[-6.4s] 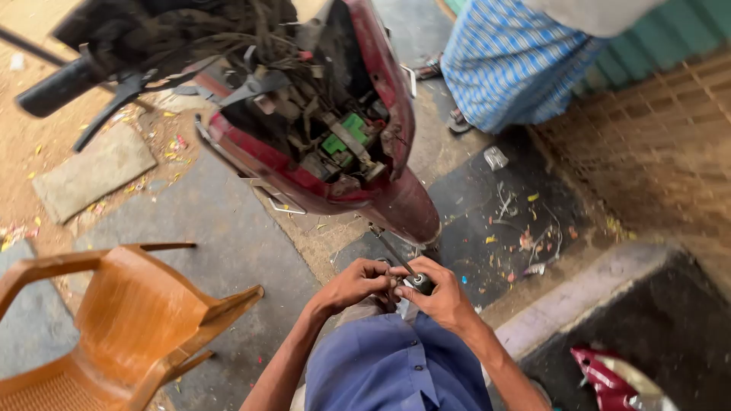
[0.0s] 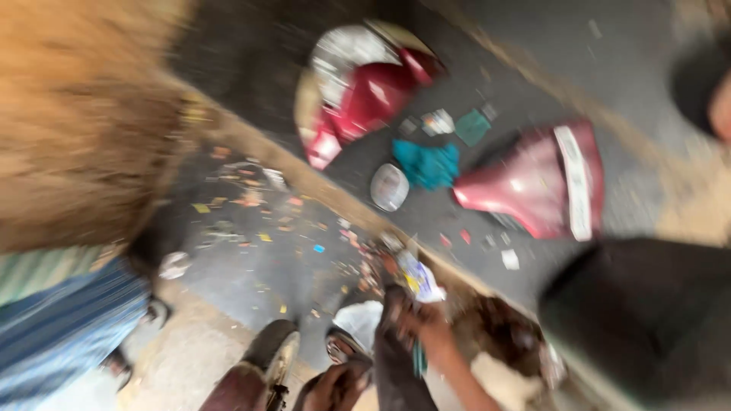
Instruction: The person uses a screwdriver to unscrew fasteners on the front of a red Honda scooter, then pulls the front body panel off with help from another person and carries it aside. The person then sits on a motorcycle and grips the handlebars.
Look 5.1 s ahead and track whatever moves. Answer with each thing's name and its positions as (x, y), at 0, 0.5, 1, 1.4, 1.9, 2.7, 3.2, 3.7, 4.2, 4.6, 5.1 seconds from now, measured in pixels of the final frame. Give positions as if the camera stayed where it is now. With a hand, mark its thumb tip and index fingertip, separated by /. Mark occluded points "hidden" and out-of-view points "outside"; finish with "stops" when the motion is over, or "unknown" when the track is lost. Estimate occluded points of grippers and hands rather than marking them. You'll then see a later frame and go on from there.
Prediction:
green-handled screwdriver: (418, 352) outside outside outside outside outside outside outside outside outside outside
left hand: (352, 381)/(349, 373) outside outside outside outside outside outside outside outside outside outside
right hand: (404, 313)/(403, 312) outside outside outside outside outside outside outside outside outside outside

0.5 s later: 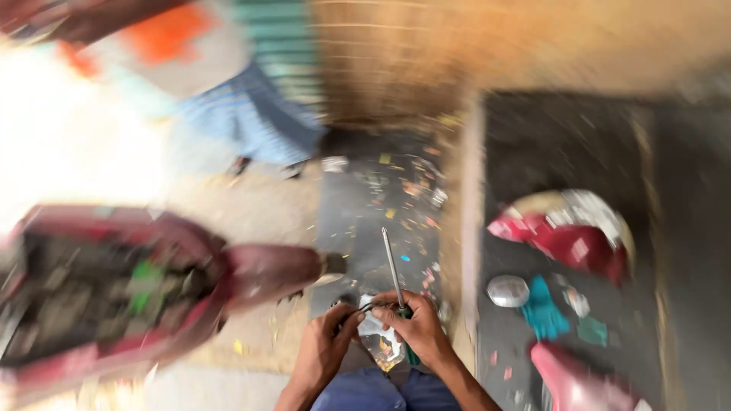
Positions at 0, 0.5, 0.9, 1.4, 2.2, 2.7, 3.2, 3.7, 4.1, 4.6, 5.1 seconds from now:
green-handled screwdriver: (400, 295) (207, 322) (153, 333) (135, 318) (156, 327) (131, 344) (126, 359) (128, 355) (125, 351) (132, 349) (144, 352)
short dark twisted wire: (368, 307) (200, 352) (157, 365) (142, 344) (142, 361) (124, 387) (124, 383) (128, 377) (134, 369) (132, 377) (167, 351)
left hand: (359, 318)/(358, 317) (202, 357)/(210, 364) (155, 365)/(165, 377) (135, 351)/(148, 353) (128, 375)/(145, 365) (109, 398)/(120, 396) (114, 388)/(131, 395) (119, 384)/(135, 389) (126, 374)/(140, 378) (158, 375)/(162, 364) (173, 351)/(176, 342)
right hand: (379, 309)/(375, 303) (204, 344)/(208, 335) (157, 354)/(161, 347) (143, 331)/(151, 332) (144, 347)/(158, 353) (130, 366)/(141, 371) (121, 375)/(134, 370) (124, 368)/(141, 366) (127, 360)/(141, 359) (123, 365)/(126, 358) (155, 363)/(157, 355)

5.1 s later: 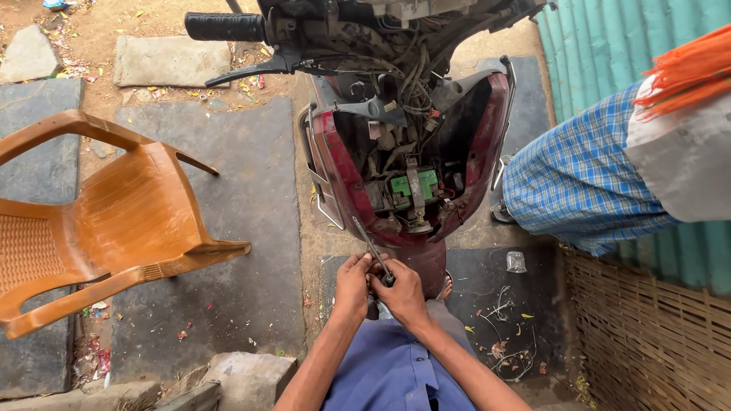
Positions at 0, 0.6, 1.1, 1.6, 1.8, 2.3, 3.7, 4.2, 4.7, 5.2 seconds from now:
green-handled screwdriver: (376, 253) (387, 240) (399, 266) (395, 267) (396, 265) (400, 223) (399, 239) (398, 226) stops
short dark twisted wire: (372, 263) (371, 260) (374, 274) (369, 278) (373, 278) (375, 240) (373, 240) (373, 237) stops
left hand: (367, 255)/(374, 253) (365, 268)/(365, 263) (364, 272)/(370, 271) (355, 279)/(362, 276) (362, 280)/(369, 275) (373, 242)/(364, 241) (369, 229)/(359, 232) stops
right hand: (370, 275)/(375, 269) (380, 262)/(379, 257) (389, 269)/(380, 272) (387, 273)/(379, 276) (389, 269)/(381, 273) (382, 235)/(384, 232) (383, 249)/(383, 244) (382, 236)/(383, 234) stops

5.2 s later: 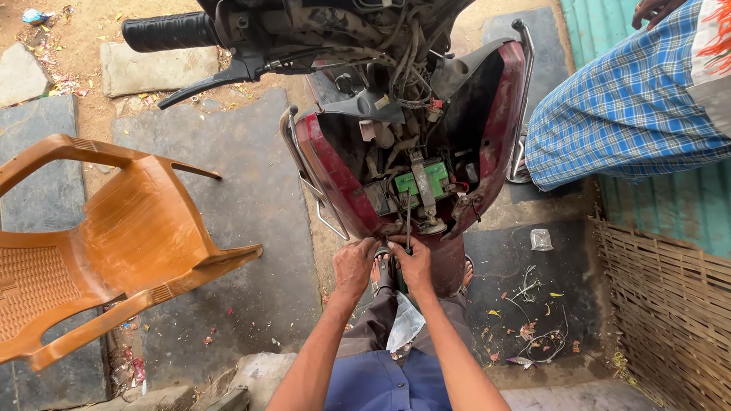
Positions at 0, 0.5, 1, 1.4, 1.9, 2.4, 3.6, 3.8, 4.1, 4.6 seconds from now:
green-handled screwdriver: (409, 228) (408, 224) (406, 222) (402, 223) (411, 283) (405, 286) (403, 297) (405, 297) (408, 296) (408, 288)
left hand: (378, 244)/(373, 244) (378, 242)/(372, 242) (380, 238)/(374, 239) (383, 237)/(373, 238) (382, 236)/(372, 240) (381, 236)/(372, 240) (394, 278)/(402, 278) (396, 277)/(406, 277) (397, 275)/(411, 272) (403, 270)/(407, 272)
right hand: (390, 244)/(390, 240) (389, 240)/(389, 237) (389, 235)/(391, 235) (394, 234)/(395, 242) (415, 315)/(421, 286) (406, 314)/(411, 287) (414, 301)/(401, 307) (413, 310)/(407, 305) (416, 313)/(413, 304) (408, 320)/(418, 298)

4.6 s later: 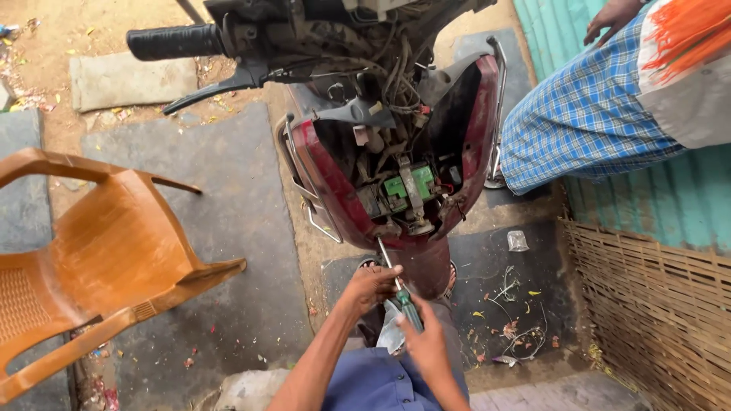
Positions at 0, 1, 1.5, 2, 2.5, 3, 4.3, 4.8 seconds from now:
left hand: (394, 268)/(397, 271) (358, 251)/(355, 249) (368, 244)/(363, 252) (368, 243)/(363, 258) (369, 243)/(364, 258) (370, 243)/(365, 259) (370, 253)/(366, 251) (369, 251)/(367, 253)
right hand: (401, 316)/(410, 295) (403, 311)/(403, 302) (404, 310)/(408, 287) (409, 304)/(400, 299) (406, 303)/(395, 304) (405, 297)/(389, 295) (402, 301)/(408, 282) (411, 301)/(401, 302)

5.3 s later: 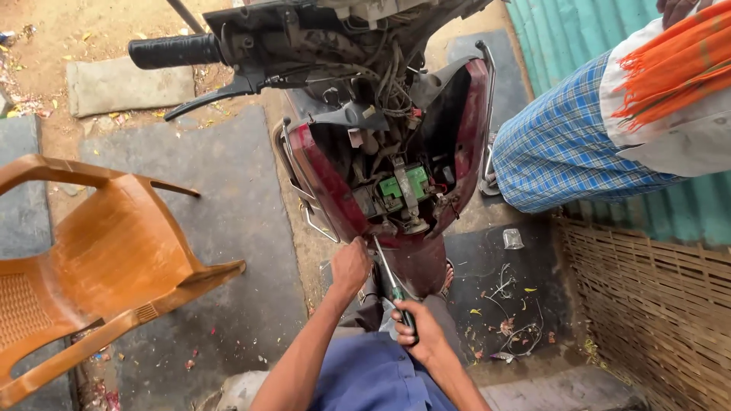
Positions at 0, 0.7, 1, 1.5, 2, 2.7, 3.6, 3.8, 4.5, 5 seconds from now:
green-handled screwdriver: (395, 290) (391, 284) (392, 283) (389, 285) (416, 296) (553, 286) (569, 279) (562, 275) (554, 274) (549, 274)
left hand: (363, 248)/(360, 249) (366, 255)/(353, 255) (386, 272)/(416, 289) (384, 271)/(409, 284) (402, 259)/(408, 259) (444, 206)/(455, 203) (450, 208)/(453, 203) (450, 208)/(456, 204) (361, 246)/(351, 261) (363, 242)/(358, 261)
right hand: (400, 299)/(389, 299) (391, 301)/(390, 303) (396, 296)/(397, 282) (395, 294)/(387, 298) (421, 304)/(416, 305) (559, 304)/(550, 295) (582, 299)/(573, 286) (575, 295)/(564, 284) (566, 293)/(555, 283) (559, 291)/(547, 282)

